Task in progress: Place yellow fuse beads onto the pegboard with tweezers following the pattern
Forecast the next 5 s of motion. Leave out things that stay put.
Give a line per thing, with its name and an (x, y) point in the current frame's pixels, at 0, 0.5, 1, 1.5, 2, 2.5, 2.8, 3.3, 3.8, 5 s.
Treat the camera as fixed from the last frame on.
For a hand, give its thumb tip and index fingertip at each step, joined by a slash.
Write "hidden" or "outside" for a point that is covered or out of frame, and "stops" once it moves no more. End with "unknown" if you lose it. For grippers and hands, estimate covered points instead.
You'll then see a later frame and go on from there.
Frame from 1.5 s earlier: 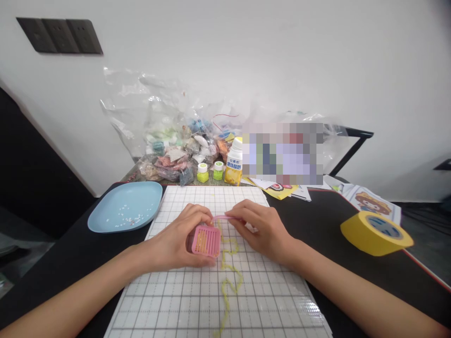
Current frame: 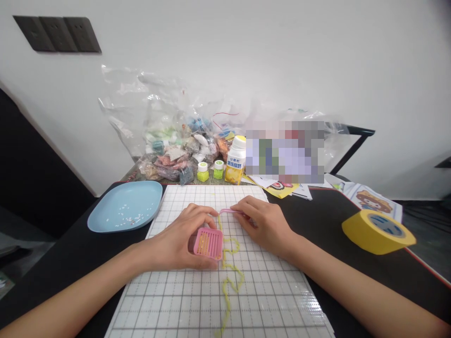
pink tweezers: (232, 211) (234, 210) (226, 229) (221, 229) (230, 211) stops
right hand: (236, 213)/(232, 211) (239, 210)/(234, 208) (232, 229)/(226, 227) (228, 231)/(220, 226) (239, 214)/(231, 212) stops

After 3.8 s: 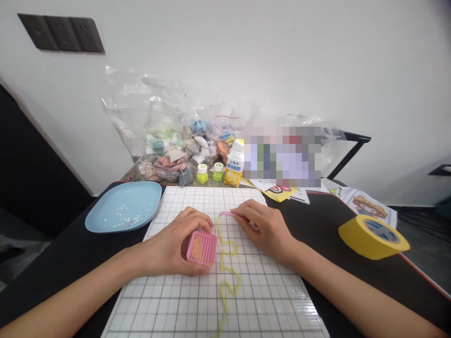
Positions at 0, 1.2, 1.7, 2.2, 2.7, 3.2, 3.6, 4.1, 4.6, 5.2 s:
pink ridged bead tray: (202, 249) (205, 244) (206, 246) (206, 245) (203, 238) (205, 237) (205, 237) (204, 237) (204, 242) (204, 243)
pink tweezers: (230, 215) (230, 214) (230, 214) (230, 213) (229, 215) (220, 229) (218, 228) (224, 217) (232, 212) (231, 213)
left hand: (209, 277)/(211, 241) (213, 271)/(214, 237) (214, 272)/(214, 239) (214, 272)/(214, 238) (211, 259)/(212, 229) (212, 254)/(210, 228) (213, 254)/(211, 228) (212, 256)/(210, 229) (212, 264)/(213, 234) (212, 266)/(214, 236)
right hand: (237, 216)/(231, 214) (236, 215)/(231, 214) (235, 215)/(230, 214) (236, 215)/(231, 213) (237, 217)/(231, 213) (227, 231)/(218, 226) (226, 231)/(217, 227) (233, 220)/(225, 216) (237, 214)/(232, 213) (236, 214)/(231, 213)

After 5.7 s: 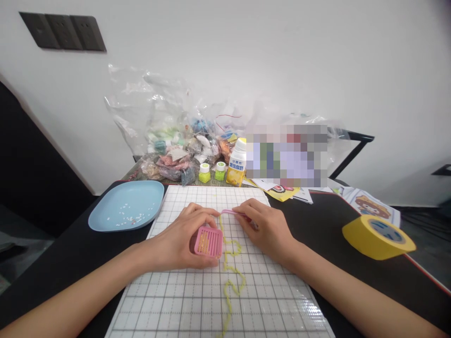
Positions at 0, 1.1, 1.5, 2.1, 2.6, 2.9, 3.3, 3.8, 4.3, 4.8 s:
pink ridged bead tray: (209, 243) (207, 235) (208, 237) (208, 238) (208, 240) (208, 241) (208, 243) (208, 243) (206, 234) (207, 232)
pink tweezers: (234, 213) (228, 227) (222, 229) (231, 211) (235, 210) (234, 211) (234, 212) (234, 210) (236, 208) (223, 228)
left hand: (217, 266)/(217, 236) (215, 253)/(213, 227) (216, 256)/(213, 231) (218, 261)/(216, 231) (216, 265)/(217, 234) (216, 264)/(217, 233) (217, 265)/(217, 235) (218, 266)/(217, 234) (213, 251)/(214, 227) (214, 249)/(214, 225)
right hand: (239, 213)/(233, 213) (233, 230)/(226, 226) (231, 232)/(219, 227) (240, 215)/(231, 212) (239, 212)/(234, 212) (238, 212)/(234, 213) (238, 213)/(233, 212) (239, 211)/(235, 210) (243, 211)/(237, 208) (230, 229)/(223, 226)

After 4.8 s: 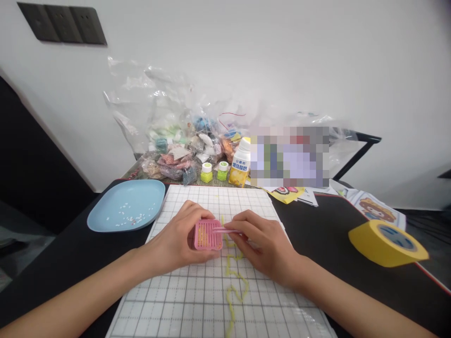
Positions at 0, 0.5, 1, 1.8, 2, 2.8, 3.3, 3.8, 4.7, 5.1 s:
pink ridged bead tray: (209, 235) (207, 237) (208, 237) (206, 239) (203, 236) (207, 243) stops
pink tweezers: (226, 231) (224, 232) (224, 232) (232, 225) (234, 222) (235, 211) (234, 213) (240, 205) (277, 174) (273, 169)
left hand: (216, 252)/(216, 227) (217, 254)/(215, 231) (218, 255)/(217, 231) (214, 255)/(217, 233) (213, 250)/(214, 219) (216, 264)/(221, 236) (217, 267)/(221, 239) stops
right hand: (234, 233)/(226, 229) (230, 235)/(223, 231) (230, 235)/(223, 232) (239, 229)/(232, 226) (240, 225)/(234, 223) (238, 213)/(236, 213) (237, 214)/(235, 213) (241, 210)/(238, 205) (283, 185)/(276, 174) (278, 181)/(272, 164)

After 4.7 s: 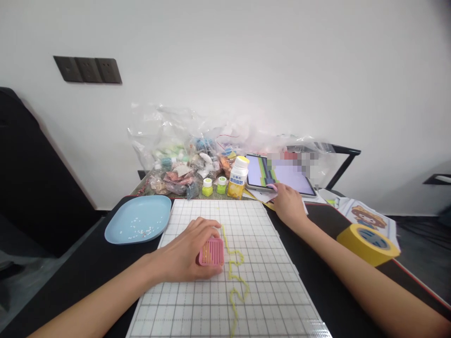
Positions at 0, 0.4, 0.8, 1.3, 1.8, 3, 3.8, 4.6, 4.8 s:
pink tweezers: (272, 187) (268, 182) (271, 185) (282, 181) (285, 180) (229, 238) (225, 242) (226, 237) (232, 231)
left hand: (220, 273)/(222, 247) (220, 273)/(221, 247) (220, 272)/(222, 247) (220, 272)/(221, 247) (220, 272)/(221, 245) (220, 269)/(222, 238) (222, 280)/(218, 227) (218, 270)/(220, 230) (220, 263)/(220, 232)
right hand: (278, 196)/(271, 186) (273, 193)/(267, 178) (278, 195)/(271, 179) (284, 197)/(282, 178) (287, 193)/(285, 176) (237, 240)/(231, 238) (233, 246)/(225, 243) (238, 239)/(230, 237) (241, 233)/(235, 232)

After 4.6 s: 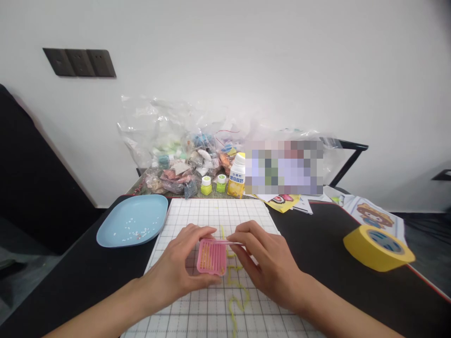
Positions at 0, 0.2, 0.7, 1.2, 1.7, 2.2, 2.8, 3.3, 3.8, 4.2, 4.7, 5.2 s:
pink ridged bead tray: (211, 257) (209, 254) (208, 250) (207, 248) (206, 250) (206, 246) (204, 242) (208, 250) (207, 242) stops
pink tweezers: (224, 242) (231, 235) (238, 230) (237, 220) (237, 221) (238, 223) (237, 221) (235, 221) (232, 221) stops
left hand: (216, 276)/(218, 233) (217, 269)/(217, 235) (217, 265)/(217, 231) (215, 262)/(216, 233) (217, 265)/(218, 238) (215, 259)/(218, 229) (217, 258)/(213, 231) (217, 265)/(220, 242) (215, 257)/(222, 235) stops
right hand: (237, 245)/(228, 241) (240, 238)/(234, 236) (243, 231)/(239, 232) (242, 220)/(238, 222) (242, 222)/(239, 224) (243, 223)/(239, 224) (241, 221)/(239, 223) (238, 221)/(236, 223) (237, 220)/(234, 222) stops

